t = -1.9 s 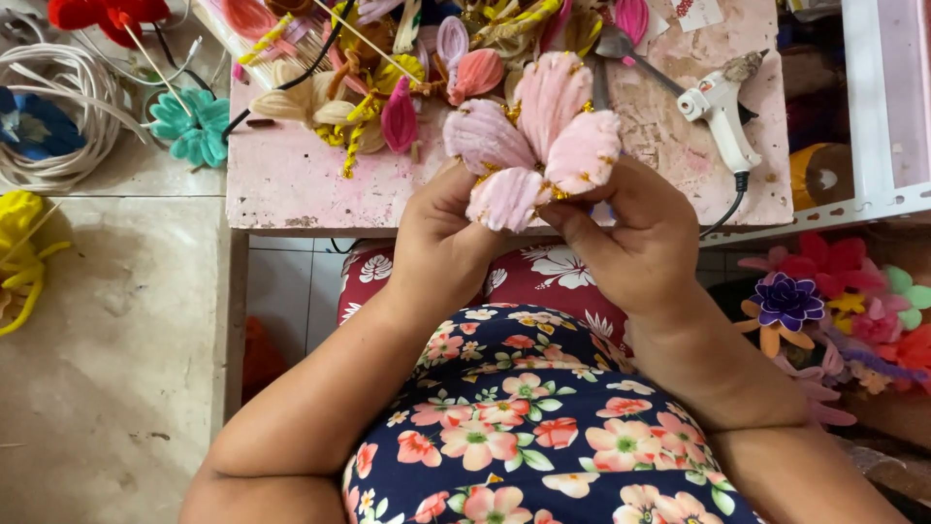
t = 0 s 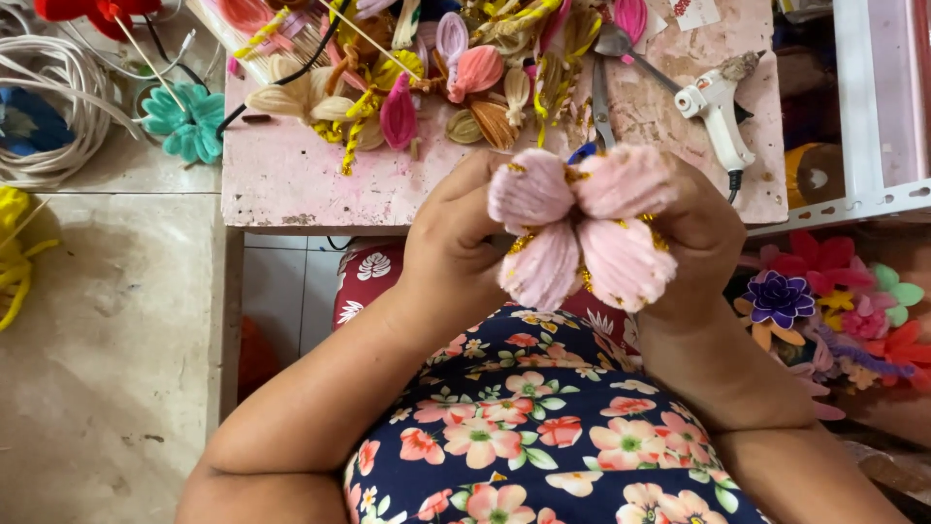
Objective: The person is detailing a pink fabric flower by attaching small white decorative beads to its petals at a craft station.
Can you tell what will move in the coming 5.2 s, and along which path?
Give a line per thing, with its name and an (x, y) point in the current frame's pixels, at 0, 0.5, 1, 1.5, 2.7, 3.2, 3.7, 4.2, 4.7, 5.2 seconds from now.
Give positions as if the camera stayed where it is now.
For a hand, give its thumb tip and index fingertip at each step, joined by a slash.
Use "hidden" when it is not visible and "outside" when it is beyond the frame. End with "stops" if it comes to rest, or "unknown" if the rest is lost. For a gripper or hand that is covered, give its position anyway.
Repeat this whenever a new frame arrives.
pink pipe-cleaner flower with gold trim: (579, 221) (596, 200) (594, 139) (612, 216) (618, 254) (625, 273) (615, 245) (605, 218) (601, 218) (599, 246)
left hand: (573, 238)/(558, 207) (558, 226)/(546, 192) (558, 207)/(551, 167) (548, 232)/(561, 184) (547, 231)/(565, 216) (559, 256)/(578, 226) (555, 245)/(563, 212) (574, 246)/(578, 190) (562, 233)/(559, 201) (550, 229)/(556, 211)
right hand: (593, 226)/(613, 201) (615, 214)/(629, 206) (581, 216)/(607, 174) (657, 185)/(609, 158) (614, 236)/(632, 208) (682, 236)/(612, 232) (629, 234)/(622, 226) (596, 221)/(618, 195) (604, 228)/(621, 187) (592, 248)/(608, 223)

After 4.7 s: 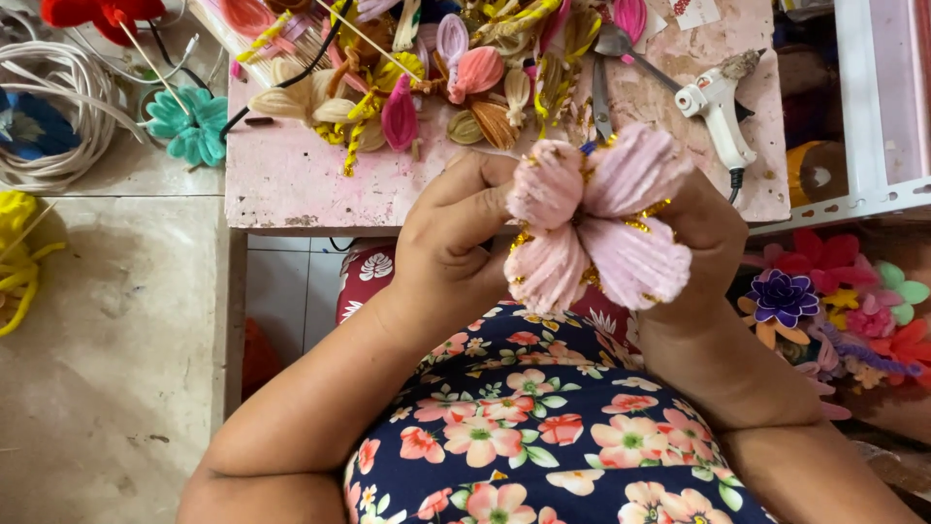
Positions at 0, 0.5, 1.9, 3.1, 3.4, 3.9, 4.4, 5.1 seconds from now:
pink pipe-cleaner flower with gold trim: (594, 218) (591, 246) (360, 111) (333, 19) (363, 23) (416, 30) stops
blue-handled scissors: (601, 116) (601, 116) (601, 116) (601, 116) (601, 116) (601, 116) (605, 130) (633, 126)
left hand: (556, 233)/(552, 202) (544, 230)/(550, 212) (388, 145)/(381, 144) outside/(385, 3) outside (455, 100)/(467, 83) (555, 215)/(560, 201) (567, 217)/(582, 190)
right hand: (598, 228)/(615, 187) (587, 248)/(602, 223) (733, 152)/(739, 159) (721, 163)/(733, 164) (738, 163)/(749, 163) (604, 194)/(620, 134) (595, 213)/(582, 176) (662, 214)/(640, 176)

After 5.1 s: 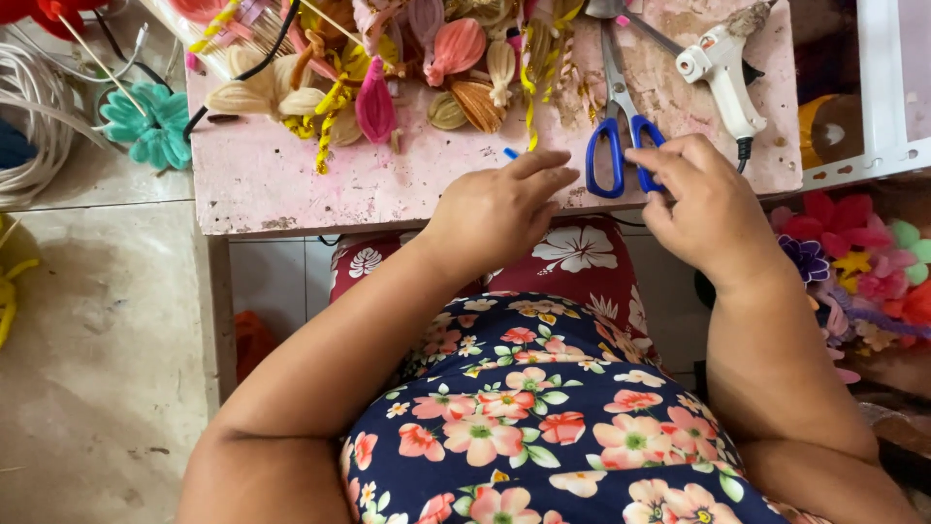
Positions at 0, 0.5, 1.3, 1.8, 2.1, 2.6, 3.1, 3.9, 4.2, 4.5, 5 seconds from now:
short pink and gold pipe-cleaner piece: hidden hidden (575, 110) (558, 84) (602, 57) (587, 109) (581, 163) (536, 126) (546, 135) (540, 130) (547, 138)
left hand: (555, 202)/(571, 173) (529, 130)/(568, 102) (467, 132)/(467, 117) (466, 140)/(468, 117) (516, 123)/(514, 100) (552, 115)/(542, 104) (555, 141)/(560, 140) (527, 117)/(521, 125) (537, 124)/(529, 135) (539, 130)/(527, 137) (552, 148)/(533, 155)
right hand: (657, 192)/(633, 152) (671, 175)/(658, 131) (610, 129)/(605, 85) (556, 80)/(553, 59) (642, 74)/(635, 71) (637, 109)/(635, 137) (604, 195)/(596, 163) (560, 178)/(587, 153) (582, 162)/(581, 152) (571, 165)/(581, 158) (567, 164)/(574, 176)

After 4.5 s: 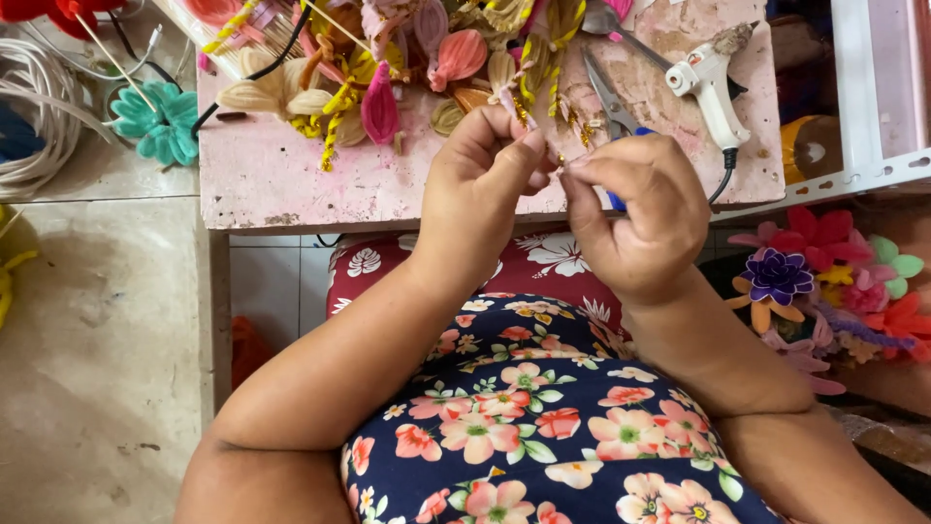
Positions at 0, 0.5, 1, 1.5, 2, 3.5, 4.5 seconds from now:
short pink and gold pipe-cleaner piece: (541, 138) (547, 146) (566, 161) (553, 157) (556, 169) (561, 176) (562, 168)
left hand: (540, 138)/(529, 145) (552, 156)/(534, 161) (558, 177)/(539, 149) (552, 169)/(547, 157) (553, 176)/(543, 166) (537, 174)/(531, 172) (536, 186)/(539, 159)
right hand: (570, 170)/(579, 165) (566, 170)/(572, 182) (570, 200)/(564, 220) (562, 188)/(555, 178) (588, 178)/(597, 176) (574, 179)/(577, 179) (588, 167)/(590, 166)

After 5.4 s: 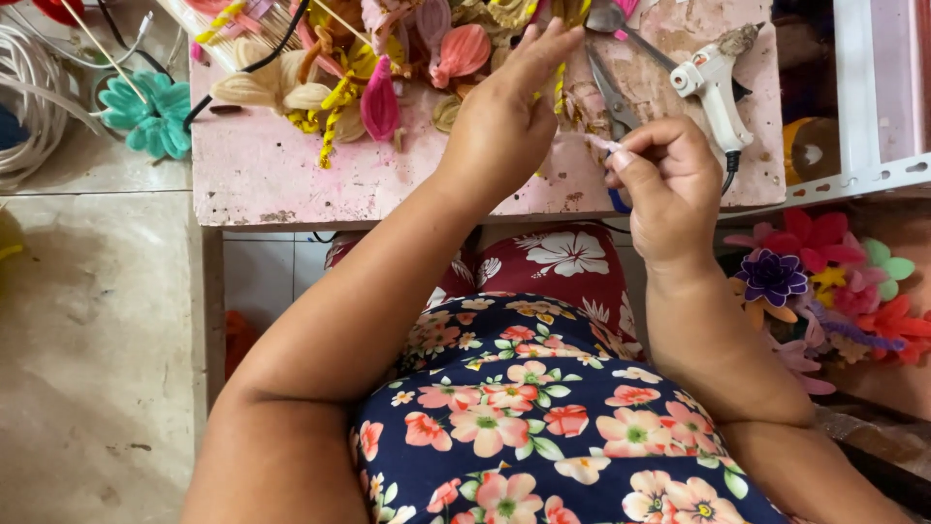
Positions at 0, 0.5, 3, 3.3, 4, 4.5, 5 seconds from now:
short pink and gold pipe-cleaner piece: (605, 146) (560, 161) (498, 179) stops
clear zip bag of white beads: hidden hidden hidden hidden (537, 189) (546, 210) (545, 208)
left hand: (535, 103)/(575, 33) (544, 158)/(542, 142) (467, 218)/(467, 185) (463, 189)/(461, 168) (525, 218)/(497, 199) (524, 235)/(514, 205) (522, 236)/(514, 198)
right hand: (618, 150)/(626, 148) (584, 160)/(592, 159) unknown

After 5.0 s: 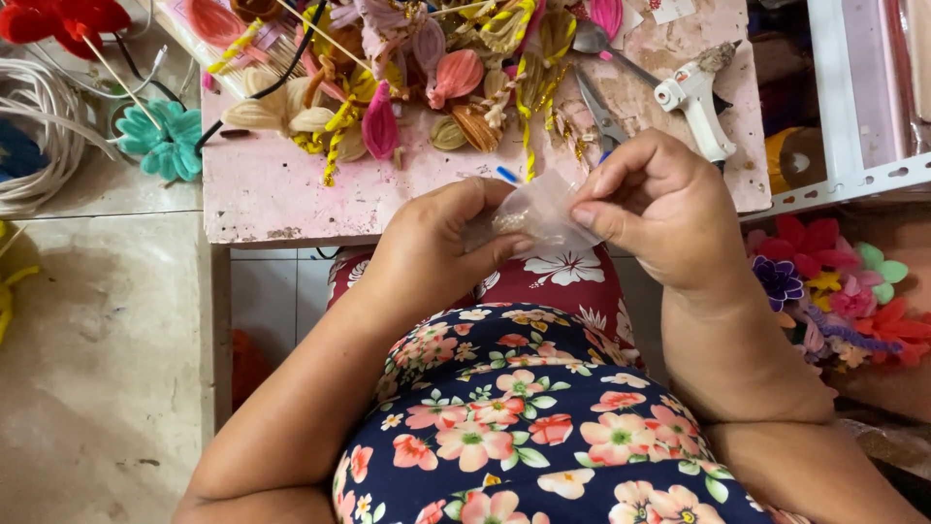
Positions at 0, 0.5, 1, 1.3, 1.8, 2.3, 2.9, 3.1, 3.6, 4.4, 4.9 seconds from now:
clear zip bag of white beads: (541, 218) (543, 236) (537, 230) (542, 227) (517, 185) (533, 176) (543, 155) (546, 156) (550, 165) stops
left hand: (521, 245)/(512, 210) (534, 218)/(531, 213) (532, 212)/(523, 206) (533, 213)/(526, 200) (529, 177)/(468, 170) (533, 197)/(510, 217) (465, 167)/(439, 132) (508, 188)/(494, 130) (521, 193)/(504, 154) (509, 186)/(498, 159) (502, 195)/(505, 168)
right hand: (573, 210)/(599, 194) (577, 210)/(598, 194) (565, 240)/(566, 221) (569, 223)/(592, 203) (552, 199)/(591, 200) (574, 178)/(578, 184) (566, 195)/(573, 149) (571, 196)/(576, 148) (567, 181)/(575, 171) (562, 183)/(575, 162) (606, 173)/(599, 155)

